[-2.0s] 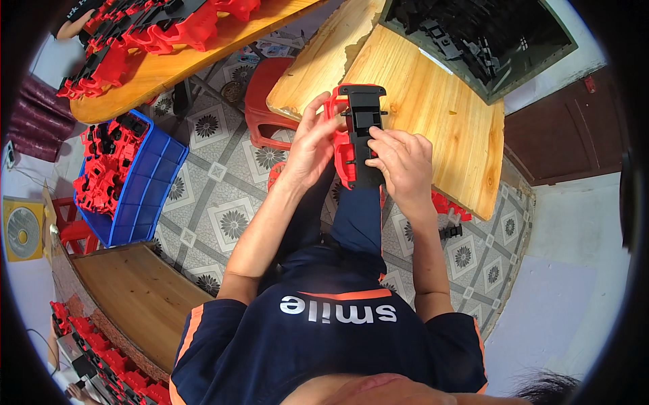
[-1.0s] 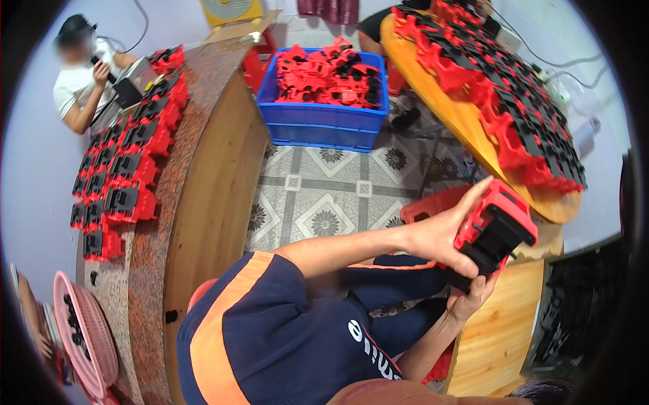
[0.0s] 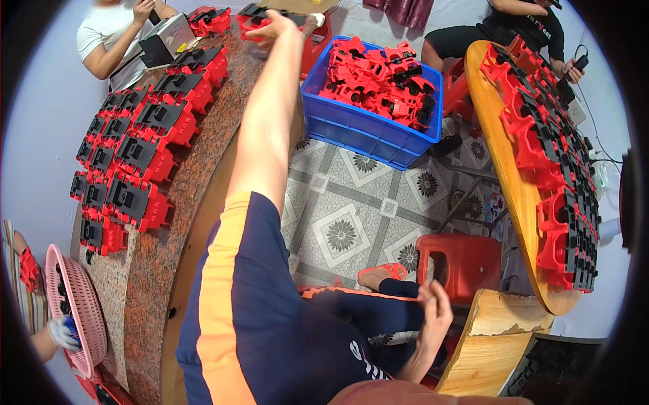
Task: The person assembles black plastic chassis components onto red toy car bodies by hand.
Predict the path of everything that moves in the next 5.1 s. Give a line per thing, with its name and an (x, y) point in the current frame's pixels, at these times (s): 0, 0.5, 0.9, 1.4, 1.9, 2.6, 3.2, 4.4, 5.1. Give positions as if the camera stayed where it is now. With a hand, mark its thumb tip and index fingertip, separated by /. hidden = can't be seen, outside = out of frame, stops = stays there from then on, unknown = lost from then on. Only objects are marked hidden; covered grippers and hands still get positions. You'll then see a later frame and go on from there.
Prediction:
left hand: (271, 14)/(246, 37) (271, 20)/(262, 37) (504, 203)/(495, 157) outside outside outside outside/(453, 404) outside outside
right hand: (430, 295)/(434, 282) (399, 331)/(404, 322) (382, 355)/(390, 348) outside (409, 390)/outside (407, 384)/(426, 393) (407, 386)/(422, 394) outside (475, 404)/outside

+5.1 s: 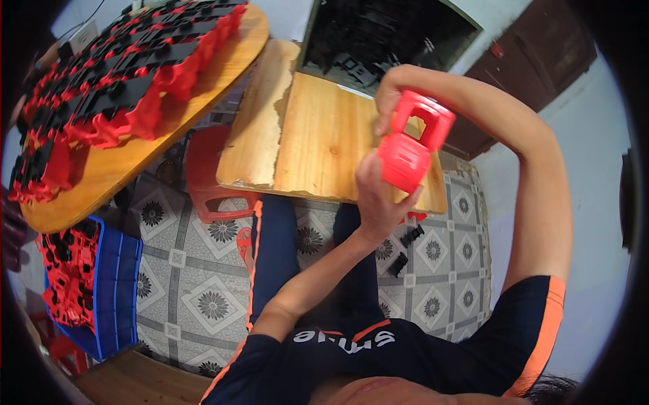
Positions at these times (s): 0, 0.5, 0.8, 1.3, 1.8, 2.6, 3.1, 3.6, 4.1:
stack of red toy car bodies: (414, 140) (352, 109) (361, 111) (339, 102) stops
red toy car body: hidden hidden hidden (408, 131) (351, 162) (360, 187) (350, 191) (352, 199) (366, 206)
black plastic chassis: hidden hidden hidden hidden (409, 82) (412, 160) (403, 167) (368, 188) (369, 207)
left hand: (417, 186)/(388, 155) (324, 109)/(275, 115) (396, 143)/(384, 107) (421, 139)/(382, 104) (355, 160)/(329, 135) (342, 170)/(349, 164) (342, 190)/(322, 167) (356, 200)/(322, 165) (362, 195)/(327, 165)
right hand: (386, 137)/(399, 128) (407, 63)/(411, 58) (408, 142)/(405, 138) (412, 166)/(414, 157) (411, 63)/(419, 67) (423, 161)/(429, 156) (416, 176)/(419, 170) (375, 208)/(388, 204) (381, 179)/(390, 164)

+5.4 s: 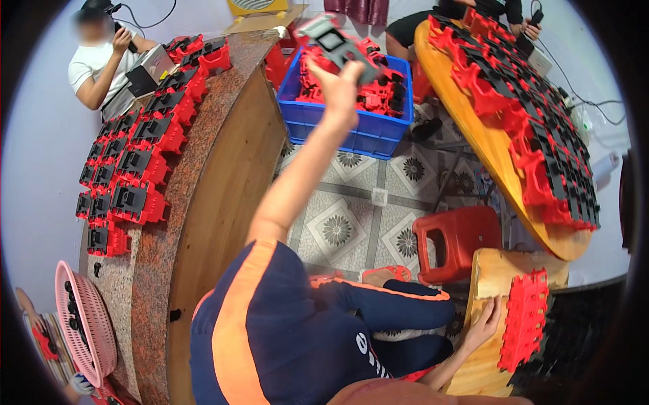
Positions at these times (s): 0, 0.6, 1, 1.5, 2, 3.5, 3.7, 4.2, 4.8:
red toy car body: (333, 53) (235, 40) hidden hidden hidden hidden hidden hidden hidden
black plastic chassis: (339, 48) (233, 31) hidden hidden hidden hidden hidden hidden hidden
black plastic chassis: (525, 361) (525, 361) (525, 361) (525, 361) (525, 361) (504, 369) (504, 372) (507, 374) (494, 353)
left hand: (361, 62)/(315, 54) (241, 27)/(228, 42) (303, 57)/(287, 43) (493, 331)/(510, 327) (504, 344)/(517, 348) (485, 343)/(490, 330) (487, 332)/(490, 319) (491, 330)/(496, 316) (489, 338)/(502, 318)
right hand: (492, 306)/(499, 297) (478, 315)/(483, 310) (477, 329)/(484, 324) (518, 364)/(520, 371) (506, 361)/(510, 360) (493, 382)/(499, 383) (498, 379)/(504, 381) (491, 380)/(501, 377) (468, 361)/(486, 356)

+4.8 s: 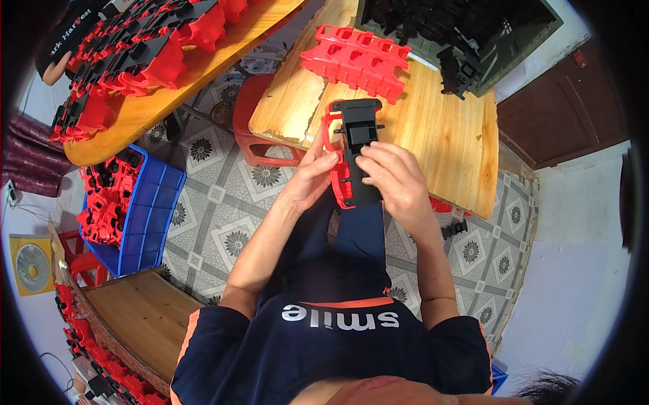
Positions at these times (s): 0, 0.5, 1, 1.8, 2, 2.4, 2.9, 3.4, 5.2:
red toy car body: (340, 155) (345, 155) (293, 150) (184, 166) (96, 220) (20, 186) (60, 161) (55, 147) hidden
black plastic chassis: (360, 150) (347, 156) (309, 146) (193, 153) (88, 228) (16, 184) (52, 157) (50, 141) hidden
left hand: (337, 152)/(336, 115) (339, 151)/(324, 113) (271, 133)/(247, 99) (231, 207)/(134, 180) (118, 223)/(92, 233) (28, 165)/(24, 197) (54, 156)/(55, 157) (56, 138)/(52, 147) (71, 112)/(64, 114)
right hand: (369, 180)/(366, 158) (367, 131)/(387, 101) (333, 192)/(331, 114) (236, 187)/(225, 140) (228, 186)/(214, 141) (392, 122)/(392, 103) (393, 120)/(392, 103) (373, 121)/(370, 106) (415, 146)/(412, 133)

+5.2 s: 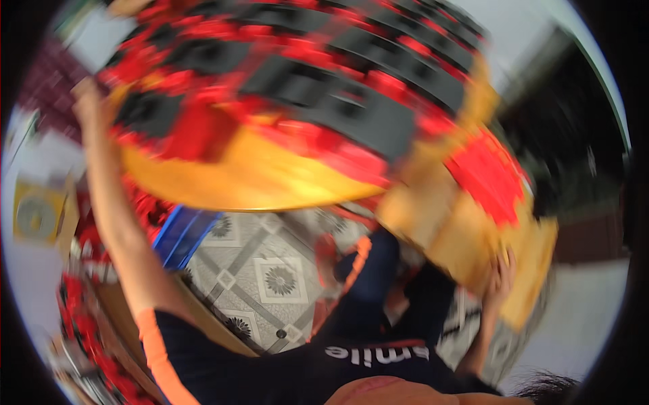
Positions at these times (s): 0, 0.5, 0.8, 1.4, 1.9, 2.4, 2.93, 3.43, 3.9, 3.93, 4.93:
red toy car body: hidden hidden (526, 219) (496, 275) (483, 279) (468, 286) (478, 299) (467, 281) (104, 213) (91, 196) hidden
black plastic chassis: hidden (553, 208) (553, 208) (558, 197) (514, 298) (494, 307) (484, 308) (476, 292) (102, 207) (90, 186) hidden
left hand: (146, 74)/(136, 72) (481, 247)/(490, 222) (497, 215)/(515, 200) (494, 275)/(489, 241) (487, 276)/(488, 247) (480, 289)/(471, 240) (485, 291)/(477, 242) (470, 301)/(461, 229) (134, 215)/(102, 207) (112, 185)/(90, 184) (327, 199)/(316, 162)
right hand: (504, 275)/(507, 263) (508, 212)/(518, 206) (514, 236)/(517, 232) (546, 210)/(546, 206) (504, 310)/(515, 302) (483, 317)/(493, 311) (505, 278)/(508, 267) (503, 256)/(497, 236) (497, 241)/(494, 218) (501, 238)/(498, 219) (505, 205)/(520, 198)

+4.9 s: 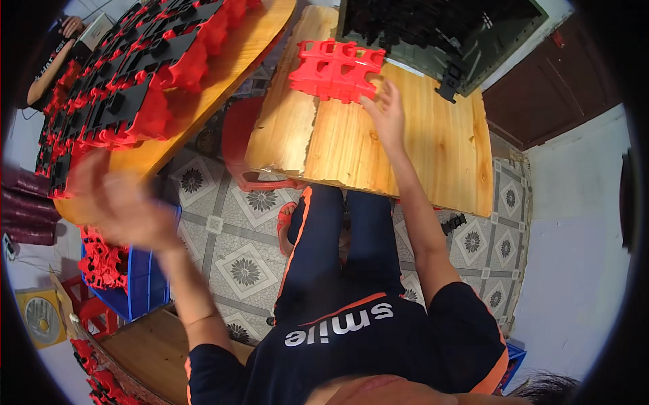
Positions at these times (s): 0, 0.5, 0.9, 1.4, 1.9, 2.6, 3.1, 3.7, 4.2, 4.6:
stack of red toy car bodies: (338, 71) (323, 68) (318, 70) (318, 70) (318, 70) (318, 70) (318, 70) (318, 70) (318, 70) (325, 68)
red toy car body: hidden (408, 106) (384, 129) (366, 138) (366, 154) (331, 171) (60, 268) (54, 191) hidden hidden
black plastic chassis: (450, 81) (450, 81) (448, 79) (403, 138) (375, 152) (344, 193) (55, 270) (41, 188) hidden hidden
left hand: (128, 177)/(112, 159) (367, 119)/(357, 87) (378, 129)/(371, 116) (359, 134)/(353, 119) (372, 159)/(339, 122) (334, 191)/(280, 145) (62, 273)/(58, 275) (36, 188)/(44, 181) (51, 237)/(47, 240) (317, 90)/(311, 68)
right hand: (368, 96)/(385, 81) (415, 137)/(415, 129) (448, 84)/(451, 77) (416, 161)/(418, 144) (390, 182)/(391, 162) (367, 159)/(350, 116) (273, 225)/(255, 166) (352, 193)/(344, 182) (349, 119)/(362, 96) (325, 100)/(326, 88)

